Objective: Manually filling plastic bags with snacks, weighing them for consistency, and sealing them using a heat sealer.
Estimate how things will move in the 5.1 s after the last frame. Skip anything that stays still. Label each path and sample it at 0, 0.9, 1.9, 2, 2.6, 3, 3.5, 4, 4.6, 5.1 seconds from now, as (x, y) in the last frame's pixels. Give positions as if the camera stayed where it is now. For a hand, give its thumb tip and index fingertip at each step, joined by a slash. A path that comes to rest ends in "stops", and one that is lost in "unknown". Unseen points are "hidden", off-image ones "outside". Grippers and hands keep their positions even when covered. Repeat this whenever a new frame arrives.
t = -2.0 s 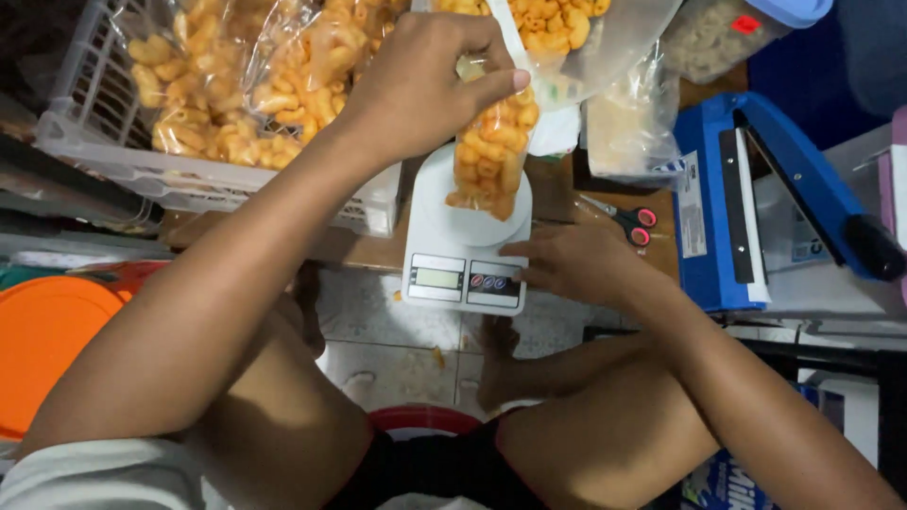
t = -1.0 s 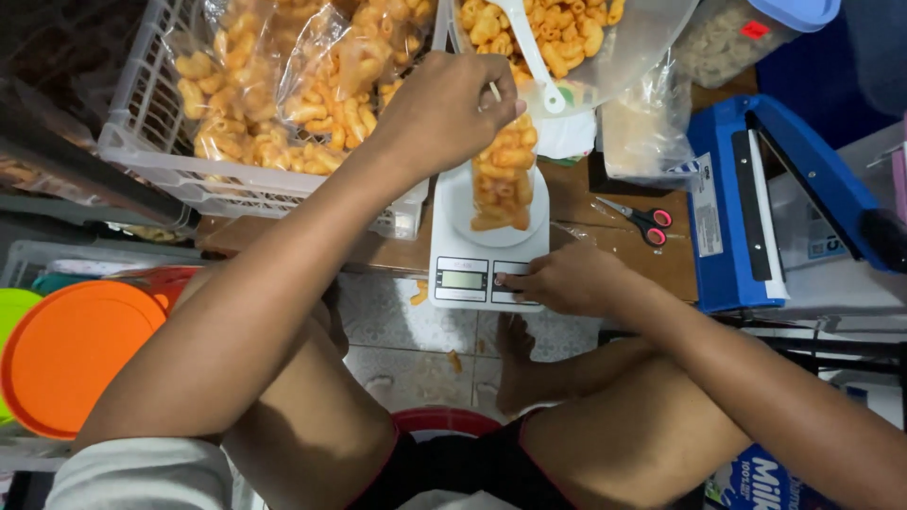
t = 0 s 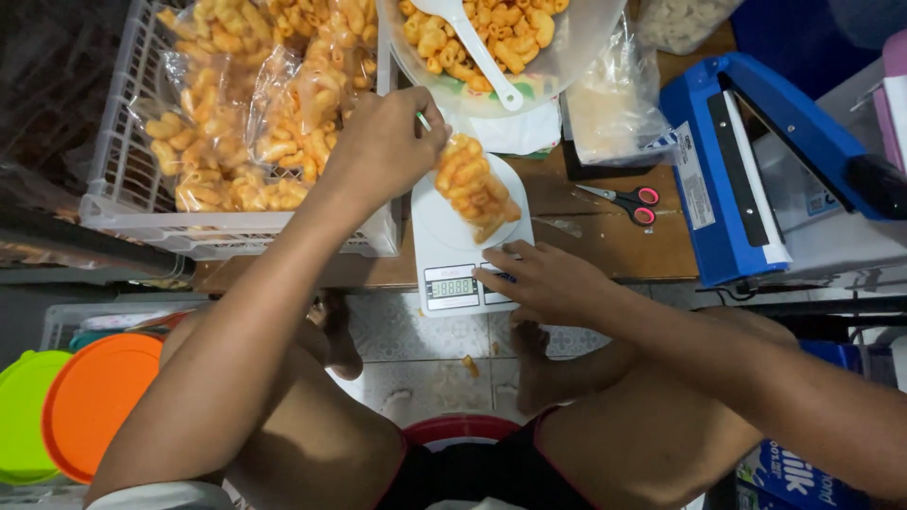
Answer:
small clear bag of orange macaroni snacks: (475, 184) (503, 204) (514, 202) (512, 201) (502, 210) (502, 209) (496, 208) (496, 208) (495, 209) (520, 181)
left hand: (439, 127)/(433, 142) (441, 206)/(449, 207) (466, 192)/(467, 190) (468, 195)/(468, 191) (461, 203)/(439, 199) (455, 203)/(415, 189) (453, 201)/(411, 186) (450, 210)/(413, 185) (452, 211)/(436, 181) (505, 162)/(514, 114)
right hand: (518, 318)/(479, 273) (526, 250)/(548, 235) (547, 207)/(560, 212) (545, 207)/(563, 211) (548, 195)/(565, 192) (561, 173)/(585, 182) (568, 165)/(588, 180) (568, 163)/(588, 175) (537, 222)/(539, 179) (548, 196)/(539, 164)

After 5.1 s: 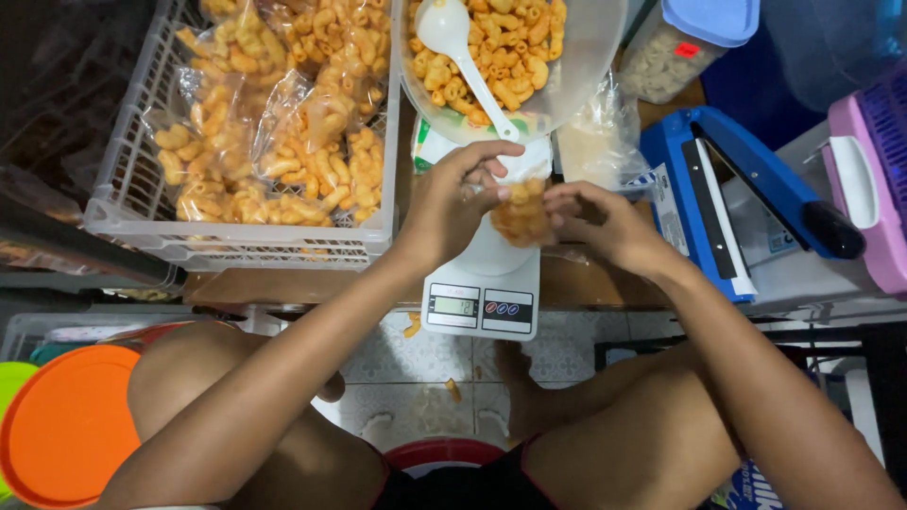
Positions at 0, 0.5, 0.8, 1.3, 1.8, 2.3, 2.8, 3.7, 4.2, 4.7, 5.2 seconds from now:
small clear bag of orange macaroni snacks: (520, 211) (508, 228) (508, 214) (509, 197) (505, 212) (496, 207) (498, 208) (612, 188) (679, 203) (712, 197) (718, 200)
left hand: (506, 192)/(517, 150) (521, 183)/(536, 133) (518, 172)/(513, 153) (517, 149)/(514, 140) (521, 172)/(520, 156) (507, 146)/(500, 144) (500, 138)/(496, 137) (611, 220)/(629, 167) (667, 233)/(695, 182) (702, 222)/(730, 181) (709, 224)/(731, 187)
right hand: (544, 226)/(535, 196) (537, 188)/(536, 178) (544, 179)/(551, 165) (564, 159)/(565, 156) (557, 172)/(550, 160) (554, 175)/(549, 157) (533, 172)/(532, 165) (643, 190)/(649, 182) (742, 220)/(742, 216) (796, 251)/(814, 245) (787, 225)/(846, 200)

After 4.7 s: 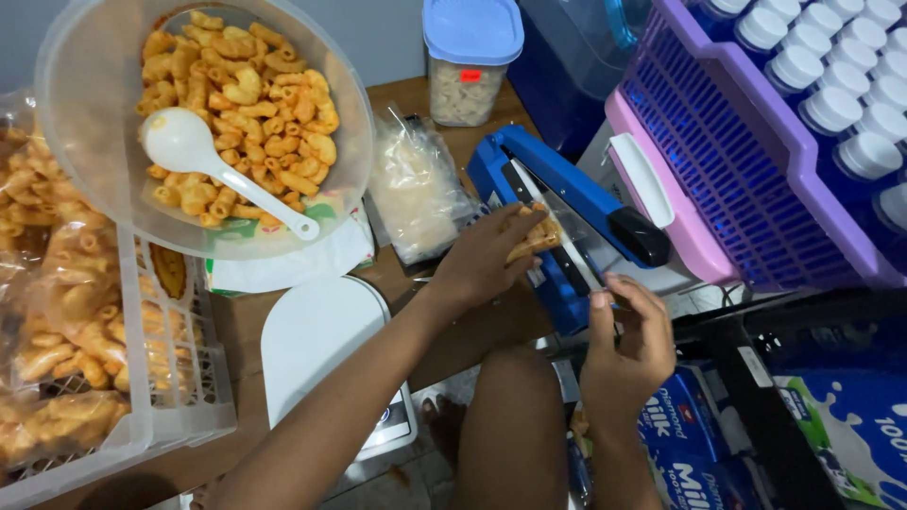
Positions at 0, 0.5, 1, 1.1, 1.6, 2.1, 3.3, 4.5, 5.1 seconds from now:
left hand: (534, 259)/(543, 210) (540, 259)/(548, 214) (539, 261)/(541, 211) (538, 262)/(539, 211) (540, 263)/(540, 209) (545, 267)/(538, 202) (487, 247)/(475, 253) (488, 242)/(473, 252) (484, 233)/(474, 249)
right hand: (599, 296)/(612, 285) (585, 266)/(624, 229) (570, 299)/(607, 261) (568, 304)/(604, 265) (550, 307)/(601, 273) (557, 305)/(596, 272) (559, 308)/(559, 300) (558, 311)/(560, 314) (585, 324)/(596, 285)

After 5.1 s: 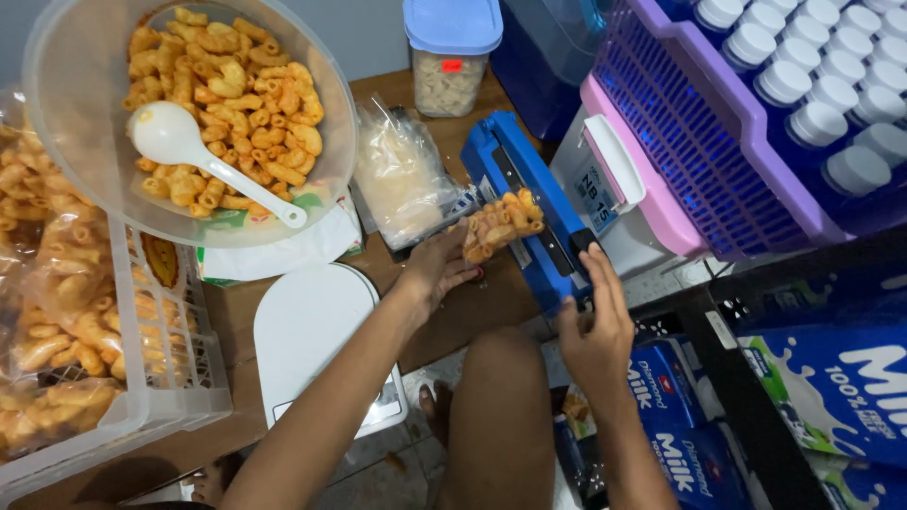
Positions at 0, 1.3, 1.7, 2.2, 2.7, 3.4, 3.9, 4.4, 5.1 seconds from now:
small clear bag of orange macaroni snacks: (502, 225) (500, 228) (499, 229) (498, 229) (495, 230) (493, 232) (490, 234) stops
left hand: (468, 214)/(460, 232) (474, 224)/(462, 234) (476, 226)/(459, 236) (472, 225)/(458, 237) (471, 226)/(457, 237) (466, 231)/(453, 241) (463, 231)/(451, 241) (459, 232)/(442, 243) (456, 234)/(444, 243)
right hand: (567, 299)/(576, 260) (610, 328)/(619, 240) (608, 329)/(615, 242) (604, 328)/(609, 246) (602, 327)/(606, 249) (606, 321)/(608, 253) (605, 322)/(606, 256) stops

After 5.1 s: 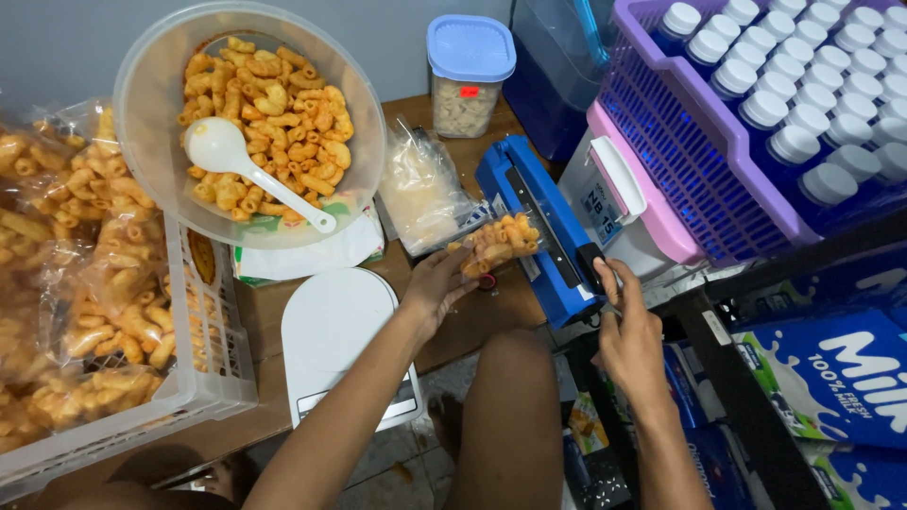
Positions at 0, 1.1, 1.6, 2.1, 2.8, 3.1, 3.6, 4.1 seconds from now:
small clear bag of orange macaroni snacks: (499, 244) (494, 245) (489, 248) (484, 250) (479, 252) stops
left hand: (473, 239)/(460, 250) (467, 241)/(455, 251) (460, 250)/(447, 256) (456, 251)/(443, 257) (449, 255)/(436, 262) (443, 263)/(429, 268) (454, 260)/(441, 265) (455, 259)/(440, 267)
right hand: (609, 320)/(606, 259) (607, 318)/(603, 254) (603, 319)/(603, 258) (603, 319)/(604, 260) (596, 315)/(601, 258) (584, 299)/(599, 255) (573, 293)/(591, 263) (586, 289)/(595, 260)

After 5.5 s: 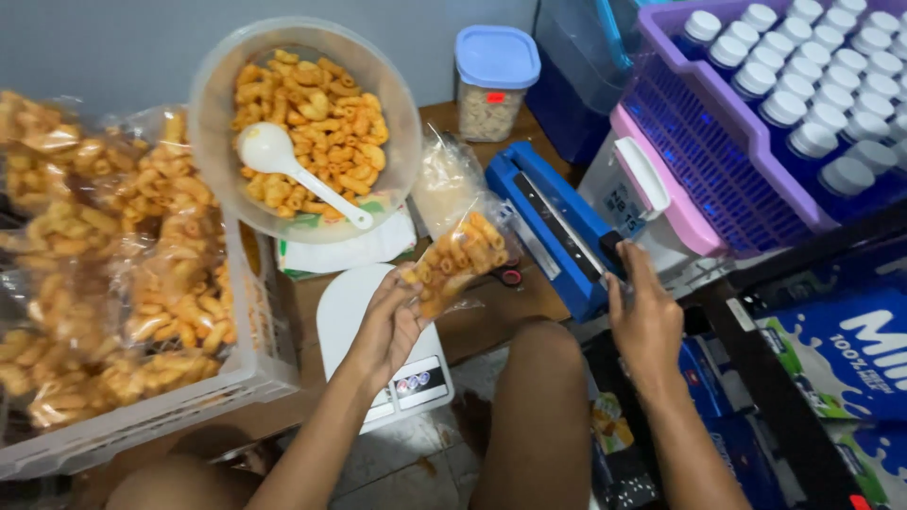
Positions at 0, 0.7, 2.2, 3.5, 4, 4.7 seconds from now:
small clear bag of orange macaroni snacks: (458, 261) (366, 298) (347, 304) (181, 284) (179, 304) (166, 344)
left hand: (418, 286)/(414, 268) (330, 322)/(326, 280) (323, 350)/(310, 296) (221, 311)/(190, 248) (213, 331)/(191, 269) (195, 373)/(183, 307)
right hand: (604, 276)/(618, 246) (402, 267)/(388, 256) (372, 271)/(369, 261) (230, 244)/(225, 239) (272, 258)/(275, 255) (195, 285)/(197, 285)

